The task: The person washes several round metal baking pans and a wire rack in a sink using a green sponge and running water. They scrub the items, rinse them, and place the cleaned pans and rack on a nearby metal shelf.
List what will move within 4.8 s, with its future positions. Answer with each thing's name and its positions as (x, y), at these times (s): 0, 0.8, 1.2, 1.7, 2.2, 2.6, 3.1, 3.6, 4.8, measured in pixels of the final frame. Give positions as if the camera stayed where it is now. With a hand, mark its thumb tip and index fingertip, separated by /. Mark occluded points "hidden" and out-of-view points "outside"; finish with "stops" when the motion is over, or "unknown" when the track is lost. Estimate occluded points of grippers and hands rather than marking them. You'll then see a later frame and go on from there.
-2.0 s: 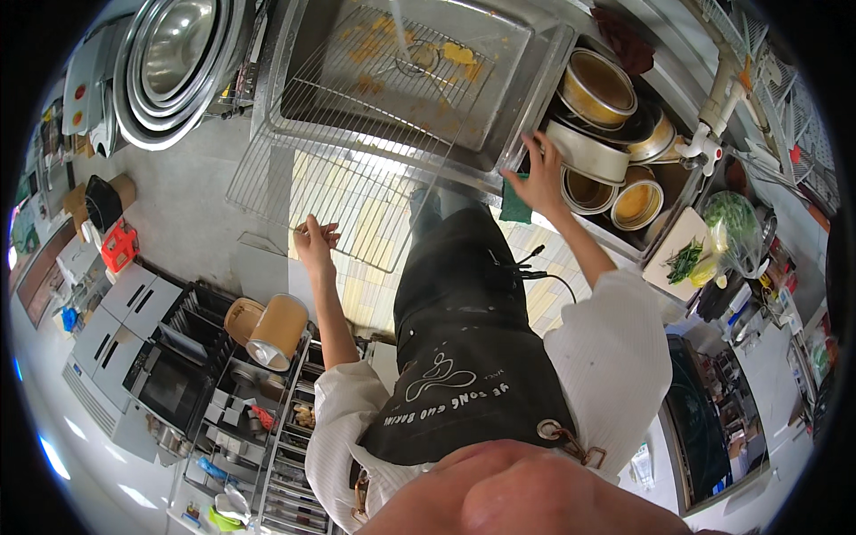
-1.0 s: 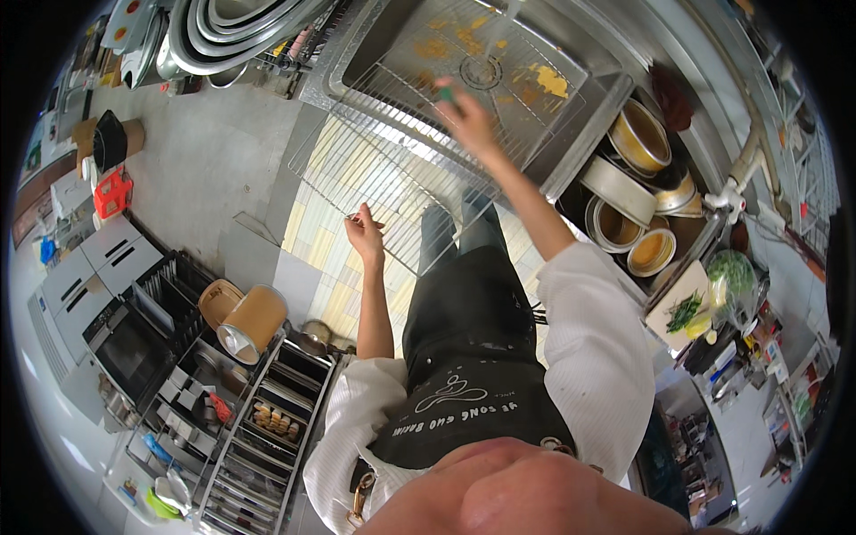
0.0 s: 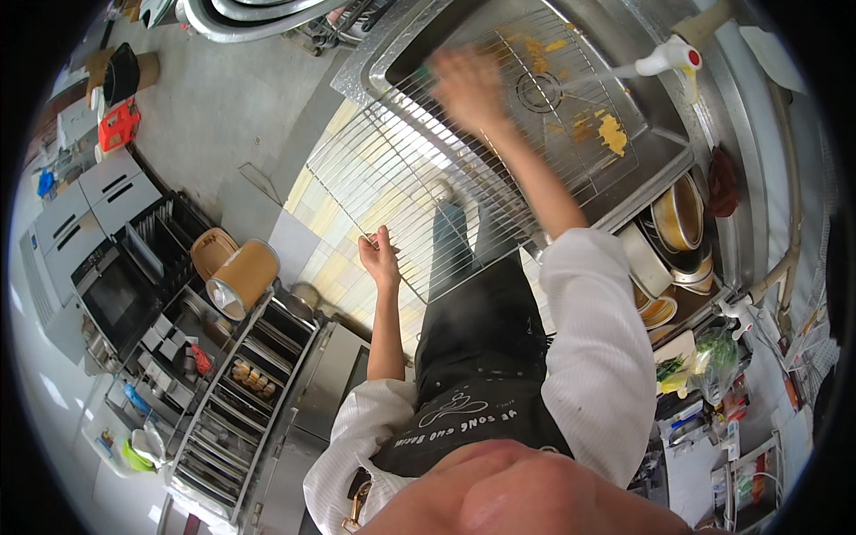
steel wire rack: (461, 147) (483, 144) (494, 133) (499, 125) (474, 137) (462, 148) (465, 138) (461, 156) (460, 142)
green scouring sponge: (439, 68) (504, 84) (504, 83) (526, 49) (563, 51) (461, 84) (439, 83) (482, 137) (561, 146)
left hand: (383, 226)/(379, 237) (388, 226)/(387, 238) (392, 198)/(391, 211) (379, 182)/(378, 198) (358, 197)/(356, 209) (372, 233)/(375, 247) (383, 237)/(388, 250) (380, 231)/(387, 248) (385, 235)/(392, 255)
right hand: (443, 84)/(444, 58) (494, 108)/(496, 82) (499, 108)/(499, 80) (531, 70)/(535, 43) (554, 72)/(557, 51) (465, 105)/(452, 83) (446, 107)/(429, 82) (489, 159)/(480, 132) (555, 161)/(566, 138)

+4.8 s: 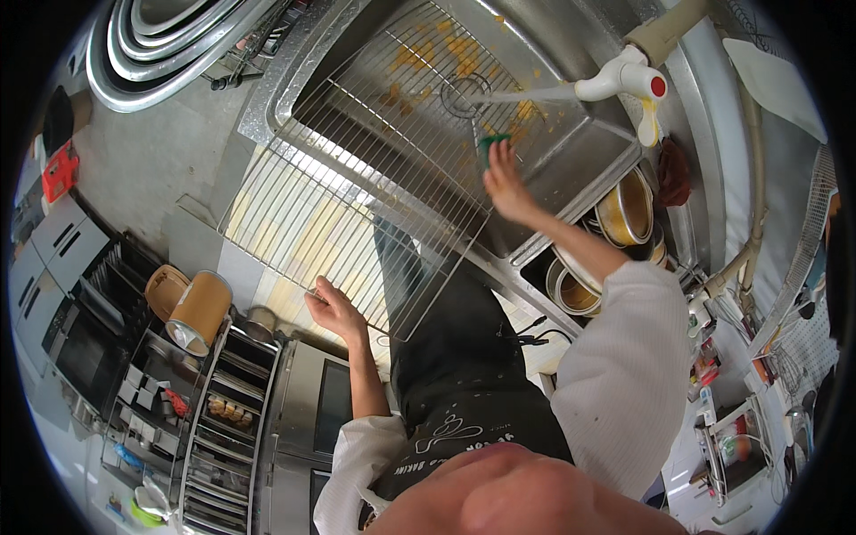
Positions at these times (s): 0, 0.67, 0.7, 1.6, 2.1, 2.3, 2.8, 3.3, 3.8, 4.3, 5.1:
steel wire rack: (381, 167) (394, 164) (394, 162) (371, 181) (372, 177) (373, 176) (374, 185) (370, 205) (386, 207) (390, 198) (405, 162)
green scouring sponge: (494, 148) (512, 74) (510, 73) (380, 76) (366, 49) (308, 100) (268, 159) (488, 56) (455, 59) (508, 39) (508, 39)
left hand: (318, 281)/(329, 299) (316, 277)/(327, 294) (315, 277)/(326, 293) (298, 298)/(307, 305) (308, 295)/(316, 304) (306, 296)/(314, 306) (309, 297)/(316, 306) (314, 301)/(320, 311) (312, 293)/(318, 304) (315, 287)/(318, 296) (313, 268)/(319, 276)
right hand: (488, 166)/(499, 138) (496, 104)/(503, 81) (496, 103)/(505, 78) (369, 128)/(368, 91) (347, 95)/(346, 62) (316, 133)/(305, 98) (271, 212)/(256, 179) (488, 75)/(493, 63) (498, 68)/(470, 57) (465, 28)/(457, 25) (455, 30)/(465, 15)

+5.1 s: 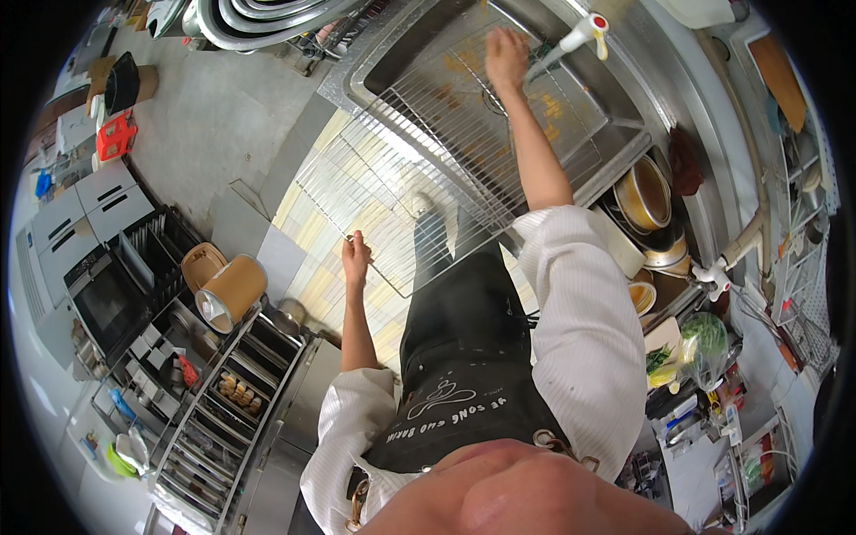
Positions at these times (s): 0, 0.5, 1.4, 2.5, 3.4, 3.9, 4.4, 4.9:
steel wire rack: (448, 150) (448, 144) (431, 141) (440, 136) (484, 130) (488, 134) (491, 133) (490, 142)
left hand: (356, 233)/(360, 243) (356, 238)/(364, 248) (355, 236)/(366, 248) (357, 205)/(363, 224) (395, 187)/(401, 202) (406, 194)/(412, 211) (406, 194)/(412, 209) (396, 196)/(411, 203)
right hand: (488, 38)/(497, 29) (426, 98)/(420, 74) (379, 172)/(361, 150) (547, 93)/(560, 76) (593, 55)/(589, 48) (535, 37)/(522, 32) (408, 125)/(394, 99) (380, 171)/(367, 146)

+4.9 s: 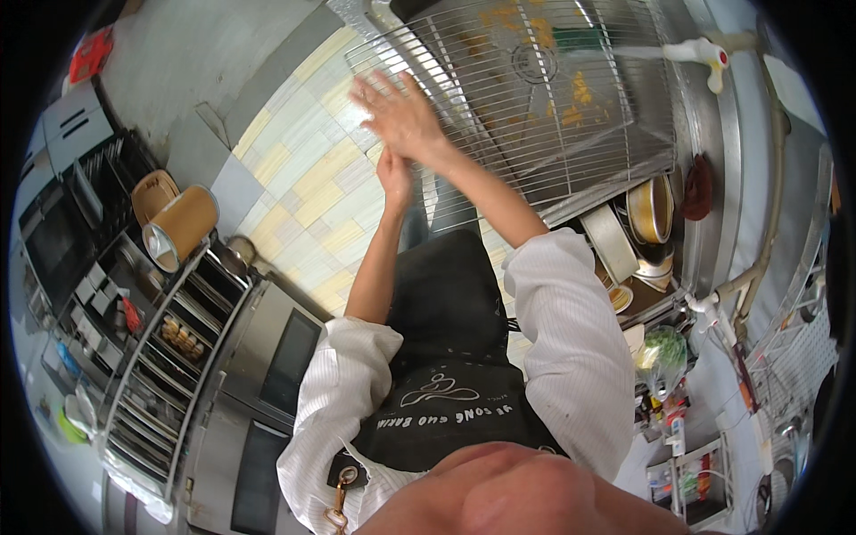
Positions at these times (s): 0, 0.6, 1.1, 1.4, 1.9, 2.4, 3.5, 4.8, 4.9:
steel wire rack: (508, 107) (493, 95) (507, 79) (505, 87) (509, 86) (525, 97) (566, 86) (520, 80) (513, 81)
left hand: (390, 143)/(404, 154) (369, 127)/(382, 146) (364, 101)/(375, 121) (360, 106)/(375, 120) (362, 104)/(376, 119) (377, 78)/(374, 75) (590, 35)/(577, 29) (395, 121)/(395, 129) (391, 121)/(393, 129)
right hand: (378, 111)/(370, 79) (628, 56)/(629, 46) (507, 79)/(487, 71) (554, 131)/(575, 103) (466, 148)/(494, 114) (447, 133)/(444, 132) outside (664, 39)/(640, 4) (617, 41)/outside

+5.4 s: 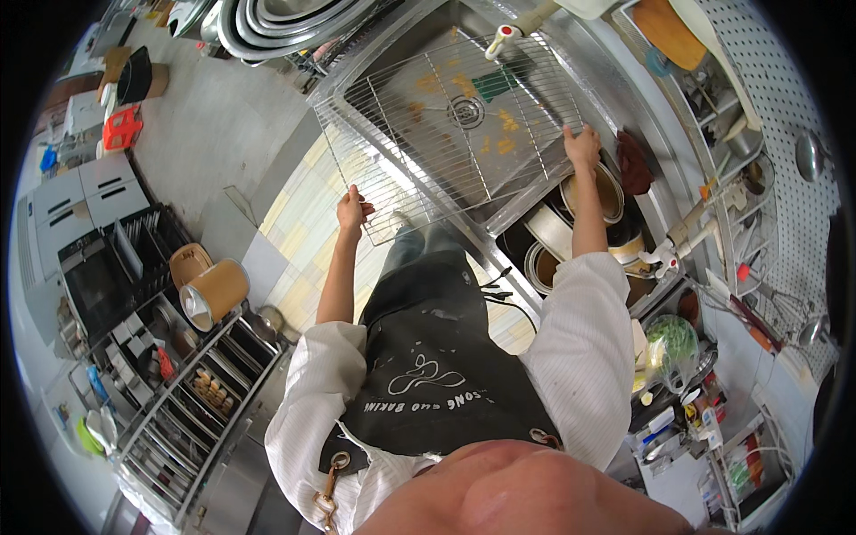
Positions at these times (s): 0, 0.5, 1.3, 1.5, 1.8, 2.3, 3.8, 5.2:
steel wire rack: (452, 131) (445, 152) (196, 281) (177, 333) (184, 348) (183, 349) (179, 399) (175, 452)
left hand: (352, 184)/(363, 197) (325, 196)/(336, 212) (212, 351)/(220, 348) (200, 382)/(210, 378) (203, 384)/(212, 381) (212, 399)/(217, 396) (197, 445)/(187, 431) (187, 460)/(177, 460)
right hand: (566, 126)/(587, 126) (578, 142)/(578, 156) (353, 175)/(363, 184) (245, 197)/(252, 201) (174, 250)/(180, 248) (157, 276)/(163, 270) (155, 310)/(161, 308) (162, 442)/(161, 433)

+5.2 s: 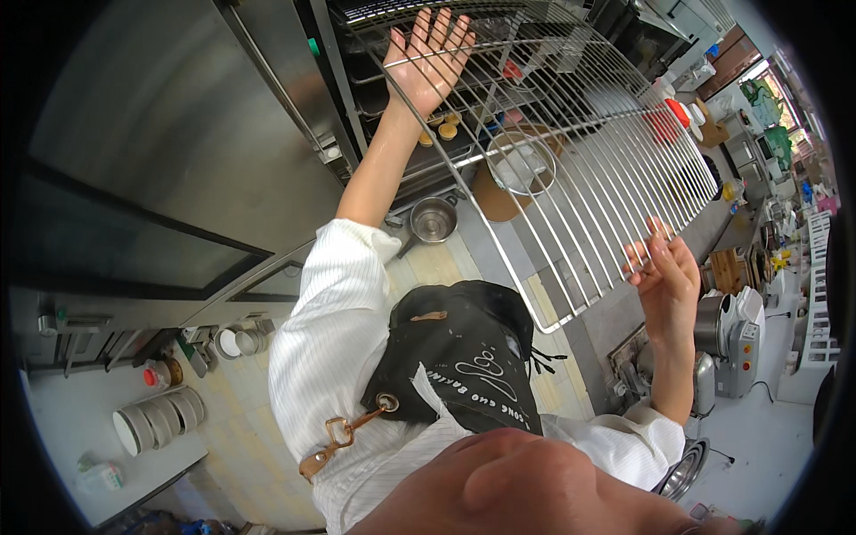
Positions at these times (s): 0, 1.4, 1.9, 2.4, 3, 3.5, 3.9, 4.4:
wire rack with yellow cake residue: hidden (424, 107) (466, 142) (477, 179) (538, 277) (600, 436) (602, 480) (601, 487)
left hand: (406, 32)/(438, 11) (368, 128)/(378, 129) (434, 202)/(432, 198) (410, 246)/(423, 234) (461, 242)/(472, 237) (590, 311)/(589, 320) (643, 402)/(625, 402) (617, 469)/(602, 469)
right hand: (659, 243)/(646, 225) (510, 260)/(515, 258) (480, 232)/(480, 224) (493, 258)/(489, 257) (557, 383)/(545, 381) (564, 502)/(557, 496) outside/(548, 533) (564, 523)/(556, 519)

